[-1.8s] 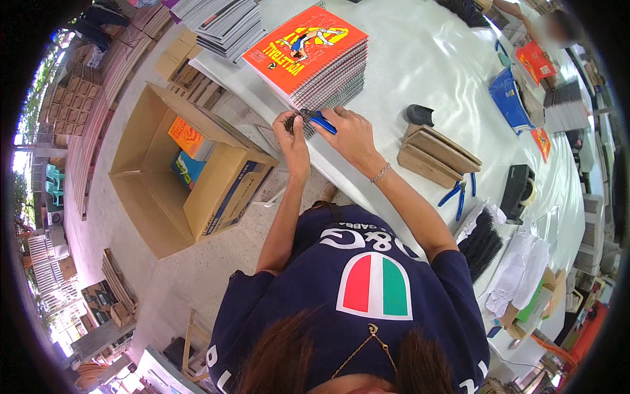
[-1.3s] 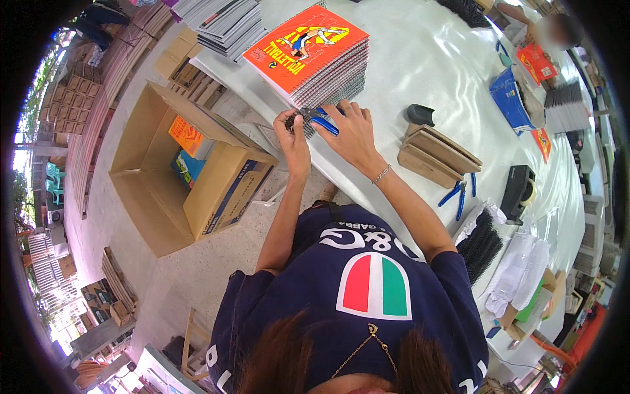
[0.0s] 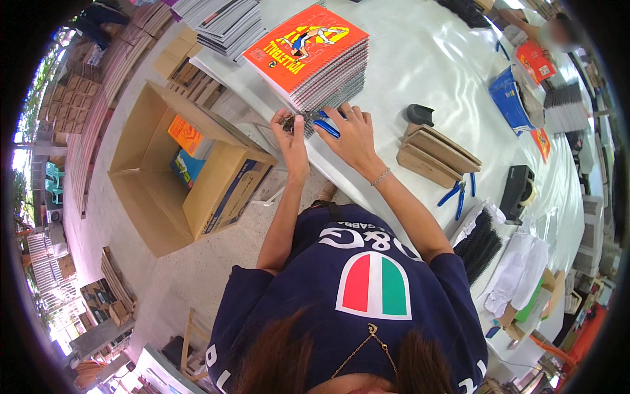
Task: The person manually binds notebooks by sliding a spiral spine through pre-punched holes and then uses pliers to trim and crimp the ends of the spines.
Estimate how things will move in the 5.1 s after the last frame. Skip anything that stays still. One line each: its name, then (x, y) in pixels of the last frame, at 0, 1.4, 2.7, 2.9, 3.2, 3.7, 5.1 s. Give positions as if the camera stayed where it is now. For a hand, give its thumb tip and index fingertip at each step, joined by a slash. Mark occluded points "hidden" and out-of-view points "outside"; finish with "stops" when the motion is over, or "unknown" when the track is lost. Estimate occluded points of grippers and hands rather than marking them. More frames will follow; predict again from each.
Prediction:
left hand: (293, 117)/(288, 110) (304, 120)/(287, 111) (302, 123)/(296, 119) (297, 123)/(294, 119) (292, 121)/(291, 116) (297, 124)/(293, 118) (308, 129)/(296, 119)
right hand: (318, 129)/(327, 112) (317, 130)/(327, 112) (318, 133)/(327, 126) (320, 135)/(330, 125) (319, 137)/(329, 119) (322, 137)/(333, 126) (318, 138)/(328, 126)

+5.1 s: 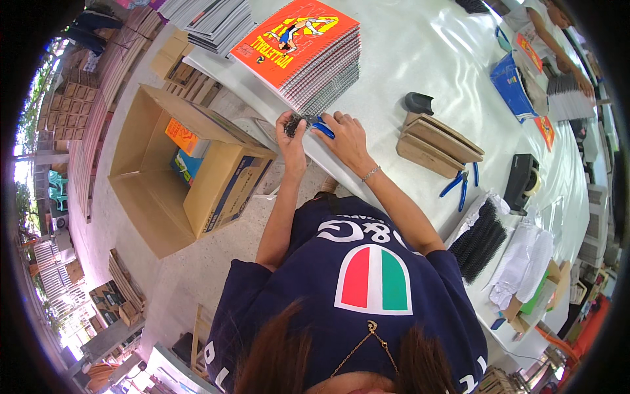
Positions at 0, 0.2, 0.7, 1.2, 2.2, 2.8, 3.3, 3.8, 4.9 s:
right hand: (314, 131)/(324, 118) (315, 132)/(325, 126) (314, 134)/(326, 116) (313, 133)/(324, 120) (314, 135)/(328, 129) (315, 137)/(328, 126) (319, 138)/(331, 123) (316, 136)/(329, 129) (320, 138)/(333, 130)

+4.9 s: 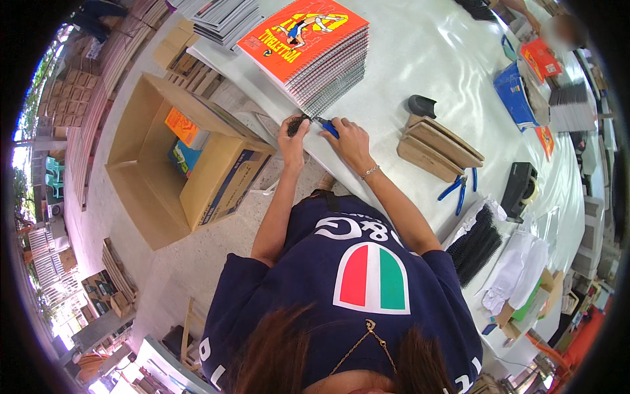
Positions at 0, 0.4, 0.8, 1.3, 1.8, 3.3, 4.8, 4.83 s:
blue-handled cutting pliers: (327, 126) (326, 127) (324, 127) (327, 128) (327, 126) (377, 133) stops
bunch of black spiral offcuts: (294, 126) (296, 125) (295, 126) (294, 127) (298, 122) (302, 126) (479, 217) (498, 232)
left hand: (305, 121)/(299, 116) (309, 123)/(299, 116) (308, 124)/(299, 116) (306, 124)/(297, 117) (311, 124)/(297, 113) (314, 125)/(304, 119) (448, 191)/(457, 172) (444, 187)/(451, 168)
right hand: (321, 135)/(335, 128) (322, 136)/(334, 122) (319, 135)/(331, 123) (323, 136)/(335, 124) (322, 135)/(334, 121) (346, 130)/(341, 119) (493, 218)/(494, 212) (505, 230)/(507, 224)

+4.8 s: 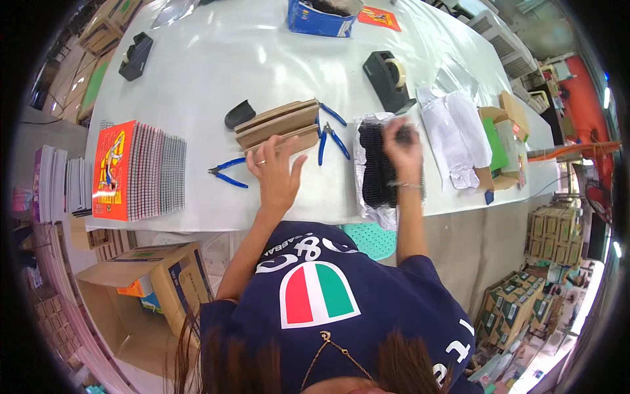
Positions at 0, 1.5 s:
left hand: (308, 158)/(299, 138) (113, 202)/(104, 201)
right hand: (409, 126)/(405, 121) (229, 171)/(229, 167)

